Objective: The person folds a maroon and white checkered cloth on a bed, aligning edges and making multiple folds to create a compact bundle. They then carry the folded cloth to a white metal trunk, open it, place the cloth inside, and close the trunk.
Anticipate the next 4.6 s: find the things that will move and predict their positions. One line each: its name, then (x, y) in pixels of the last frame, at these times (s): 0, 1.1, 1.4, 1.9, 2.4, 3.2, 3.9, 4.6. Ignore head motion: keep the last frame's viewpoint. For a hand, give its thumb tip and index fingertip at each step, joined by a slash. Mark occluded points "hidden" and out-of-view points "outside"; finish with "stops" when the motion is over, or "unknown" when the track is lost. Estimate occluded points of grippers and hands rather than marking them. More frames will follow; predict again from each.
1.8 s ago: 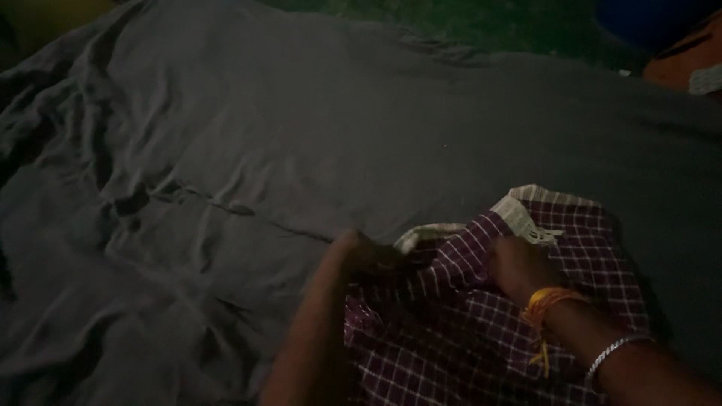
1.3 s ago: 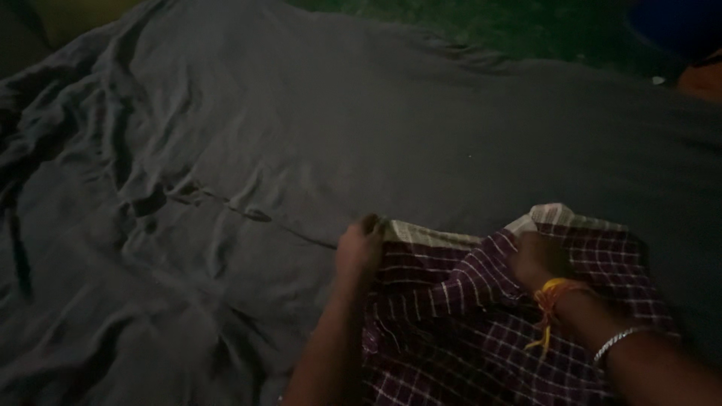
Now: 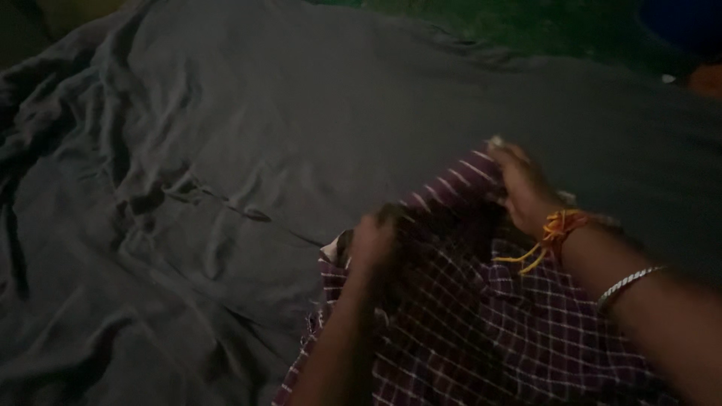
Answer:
maroon and white checkered cloth: (479, 304) (488, 321) (483, 318) (470, 320) (463, 329) (480, 321) (457, 312) (452, 320)
left hand: (392, 217)/(389, 212) (393, 203)/(376, 195) (405, 178)/(395, 169) (402, 210)/(407, 178) (387, 204)/(386, 198) (379, 261)/(362, 258) (304, 170)/(329, 173) (294, 160)/(292, 161)
right hand: (493, 149)/(492, 151) (537, 203)/(566, 192) (497, 194)/(539, 150) (452, 204)/(446, 199) (432, 211)/(448, 216) (447, 205)/(443, 196) (456, 201)/(456, 188) (475, 185)/(482, 207)

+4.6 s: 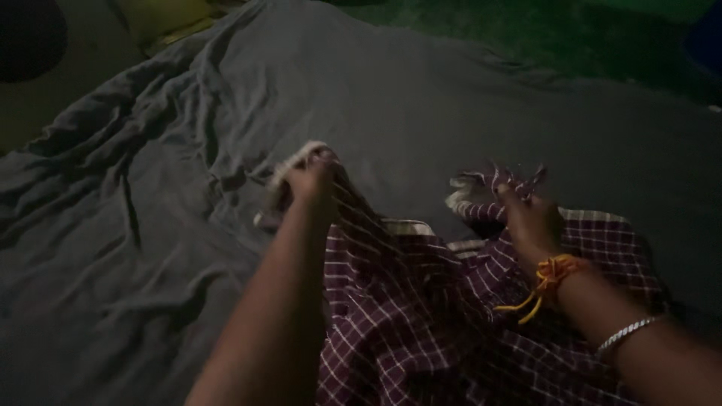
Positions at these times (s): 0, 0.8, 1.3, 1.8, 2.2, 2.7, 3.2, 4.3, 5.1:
maroon and white checkered cloth: (474, 316) (476, 321) (484, 326) (485, 329) (482, 325) (470, 326) (476, 321) (458, 287) (442, 292)
left hand: (334, 160)/(332, 161) (373, 152)/(379, 153) (414, 162)/(402, 144) (377, 176)/(363, 171) (363, 168)/(364, 166) (343, 124)/(330, 99) (442, 192)/(447, 149) (424, 246)/(408, 199) (293, 298)/(292, 278)
right hand: (502, 192)/(507, 213) (504, 213)/(509, 217) (533, 209)/(538, 233) (556, 211)/(553, 199) (555, 196)/(544, 202) (559, 184)/(545, 191) (473, 150)/(453, 156) (453, 140)/(451, 139) (420, 180)/(425, 146)

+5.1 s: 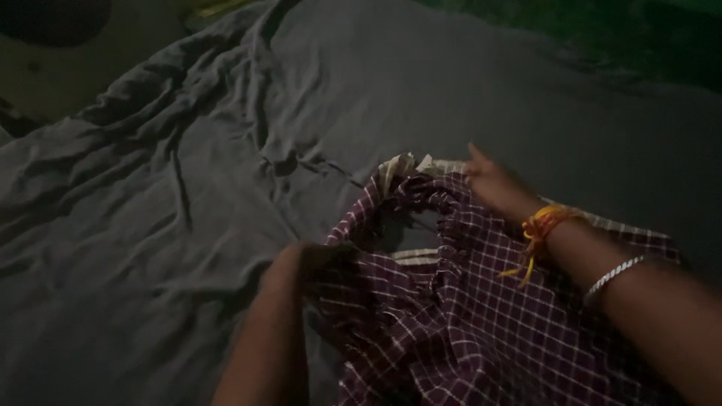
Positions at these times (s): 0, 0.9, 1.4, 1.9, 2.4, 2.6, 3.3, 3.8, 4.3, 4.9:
maroon and white checkered cloth: (491, 304) (518, 357) (513, 343) (497, 368) outside outside outside outside outside outside
left hand: (328, 297)/(326, 275) (329, 292)/(346, 296) (348, 372)/(346, 378) (261, 366)/(271, 356) outside outside/(393, 401) outside outside outside outside
right hand: (472, 179)/(478, 142) (369, 366)/(368, 296) (391, 314)/(394, 299) outside/(367, 343) outside outside outside outside outside outside

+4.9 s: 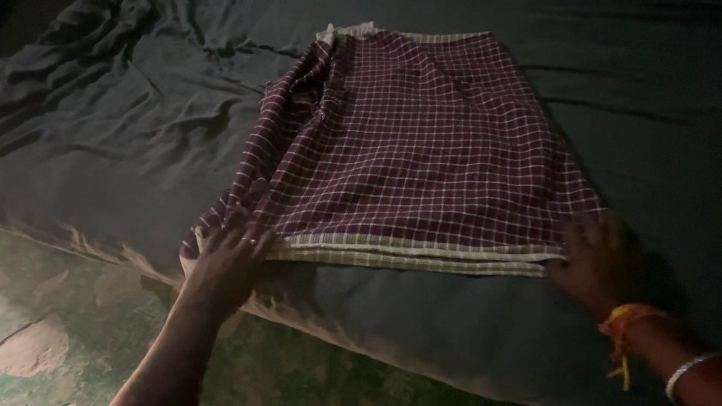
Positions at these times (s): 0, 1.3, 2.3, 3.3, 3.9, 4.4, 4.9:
maroon and white checkered cloth: (412, 152) (405, 144) (440, 162) (435, 140) (420, 142) (415, 131) (391, 129)
left hand: (251, 272)/(272, 228) (265, 279)/(285, 224) (329, 155)/(316, 144) (389, 118)/(362, 115) (310, 114)/(308, 121) (336, 97)/(331, 101) (279, 91)/(275, 92)
right hand: (557, 266)/(568, 231) (572, 265)/(568, 246) (497, 192)/(511, 169) (461, 134)/(470, 122) (438, 120)/(448, 113) (390, 98)/(400, 73) (386, 87)/(393, 68)

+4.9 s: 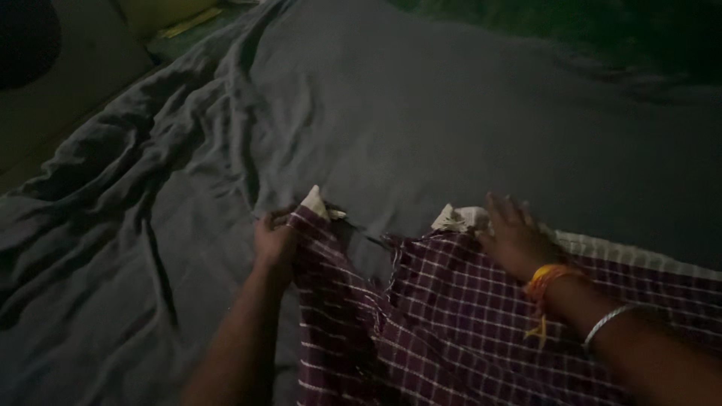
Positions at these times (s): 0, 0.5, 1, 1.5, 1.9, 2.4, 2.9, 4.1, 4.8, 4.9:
maroon and white checkered cloth: (485, 327) (475, 322) (472, 316) (451, 313) (456, 318) (461, 318) (467, 305) (478, 300) (472, 305) (473, 306)
left hand: (298, 225)/(291, 217) (294, 214)/(273, 205) (403, 225)/(398, 219) (282, 186)/(282, 182) (310, 208)/(307, 206) (284, 190)/(275, 191) (274, 174)/(262, 178) (318, 184)/(295, 170) (297, 182)/(281, 179) (288, 182)/(265, 178)
right hand: (475, 235)/(488, 198) (478, 215)/(481, 205) (449, 204)/(444, 185) (510, 247)/(523, 257) (518, 253)/(524, 259) (625, 266)/(638, 252) (646, 229)/(660, 224) (602, 209)/(603, 211) (590, 206)/(596, 195) (587, 207)/(599, 194)

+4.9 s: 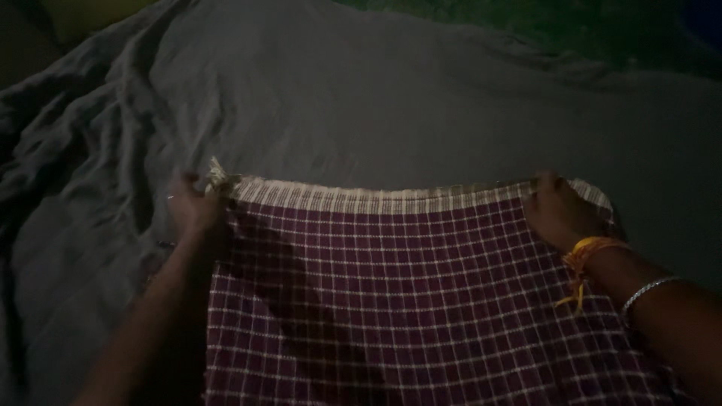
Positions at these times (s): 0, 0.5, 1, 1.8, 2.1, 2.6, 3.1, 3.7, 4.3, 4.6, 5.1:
maroon and white checkered cloth: (417, 304) (444, 307) (435, 334) (481, 381) (494, 375) (471, 374) outside outside outside outside outside
left hand: (225, 188)/(203, 185) (233, 243)/(194, 259) (188, 288)/(157, 306) (264, 337)/(225, 345) (264, 373)/(236, 360) (221, 390)/(185, 405) outside outside outside outside outside
right hand: (530, 198)/(543, 184) (526, 225)/(536, 200) (515, 257)/(527, 226) (538, 313)/(553, 275) (542, 328)/(556, 290) (550, 375)/(566, 323) outside/(581, 393) outside outside outside outside

